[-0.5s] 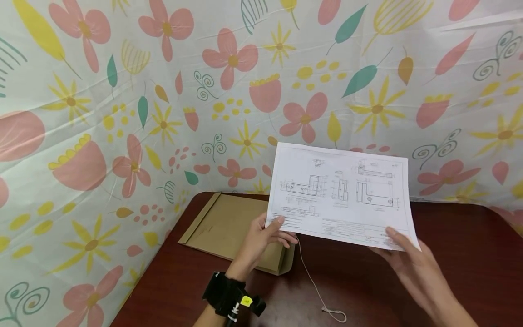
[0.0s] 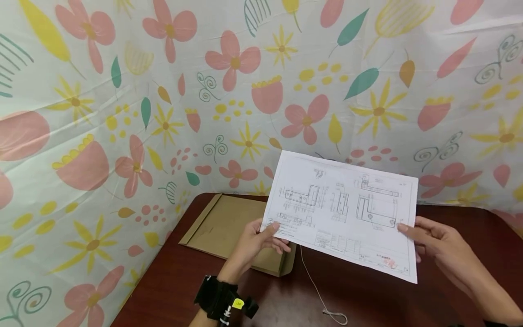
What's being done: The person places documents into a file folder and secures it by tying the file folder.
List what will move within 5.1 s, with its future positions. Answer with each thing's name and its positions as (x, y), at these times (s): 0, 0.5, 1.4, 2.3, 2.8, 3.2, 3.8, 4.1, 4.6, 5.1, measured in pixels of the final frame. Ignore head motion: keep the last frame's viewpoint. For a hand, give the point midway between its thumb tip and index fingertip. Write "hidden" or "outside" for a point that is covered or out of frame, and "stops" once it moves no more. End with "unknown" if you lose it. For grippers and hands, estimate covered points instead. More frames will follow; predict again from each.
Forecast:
white printed technical drawing sheets: (342, 212) (343, 216) (359, 221) (361, 224) (340, 239) (334, 244) (333, 241) (330, 240) (320, 233) (306, 229)
left hand: (290, 223) (282, 229) (294, 265) (294, 251) (291, 249) stops
right hand: (406, 225) (407, 233) (410, 245) (406, 252) (381, 263) (377, 266) (380, 262) (379, 257) (370, 243) (351, 235)

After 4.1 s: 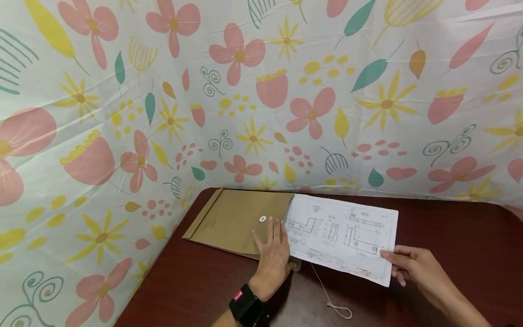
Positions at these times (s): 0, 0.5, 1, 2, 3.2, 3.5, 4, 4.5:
white printed technical drawing sheets: (336, 236) (326, 229) (312, 224) (299, 220) (297, 221) (294, 221) (291, 211) hidden
right hand: (387, 253) (377, 239) (358, 231) (331, 223) (311, 222) (307, 223) (295, 224) (291, 228)

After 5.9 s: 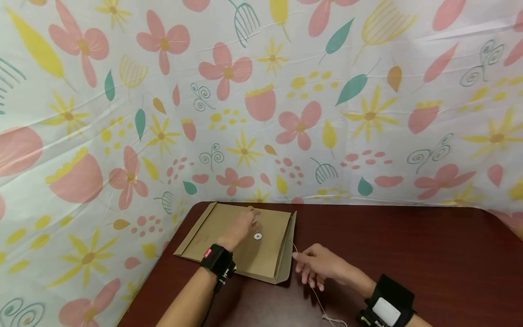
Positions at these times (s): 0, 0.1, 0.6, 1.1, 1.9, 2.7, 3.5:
brown string-tie file envelope: (239, 241) (239, 241) (240, 240) (242, 240) (243, 244) (265, 210) (305, 190)
left hand: (267, 218) (266, 215) (266, 213) (266, 219) (270, 210) (264, 172) (270, 169)
right hand: (304, 266) (302, 269) (294, 281) (291, 285) (298, 290) (340, 212) (378, 135)

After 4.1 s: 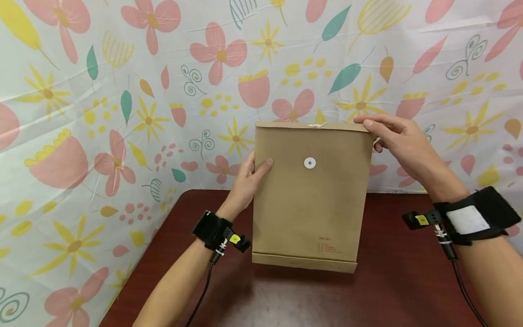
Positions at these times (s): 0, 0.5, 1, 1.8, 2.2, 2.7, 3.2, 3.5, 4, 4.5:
brown string-tie file envelope: hidden (311, 202) (310, 205) (307, 199) (314, 188) (328, 151) (324, 133) (312, 133) (290, 141) (296, 200)

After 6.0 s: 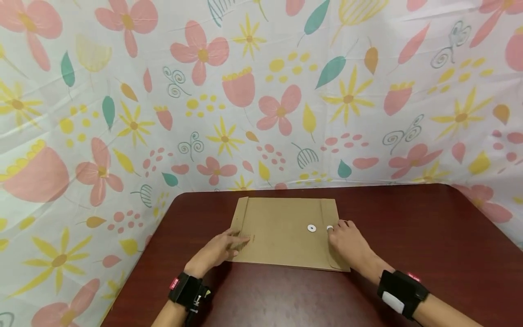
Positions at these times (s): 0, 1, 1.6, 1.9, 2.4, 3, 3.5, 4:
right hand: (344, 233) (327, 236) (312, 227) (316, 222) (325, 221) (326, 229) (321, 237) (311, 229)

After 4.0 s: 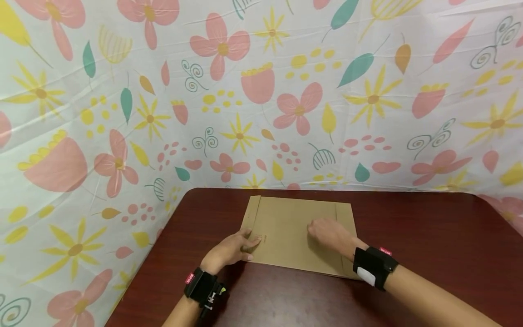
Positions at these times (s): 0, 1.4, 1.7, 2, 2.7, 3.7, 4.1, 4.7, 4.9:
right hand: (326, 233) (342, 236) (340, 240) (330, 238) (337, 228) (338, 243) (330, 236) (333, 226) (336, 228)

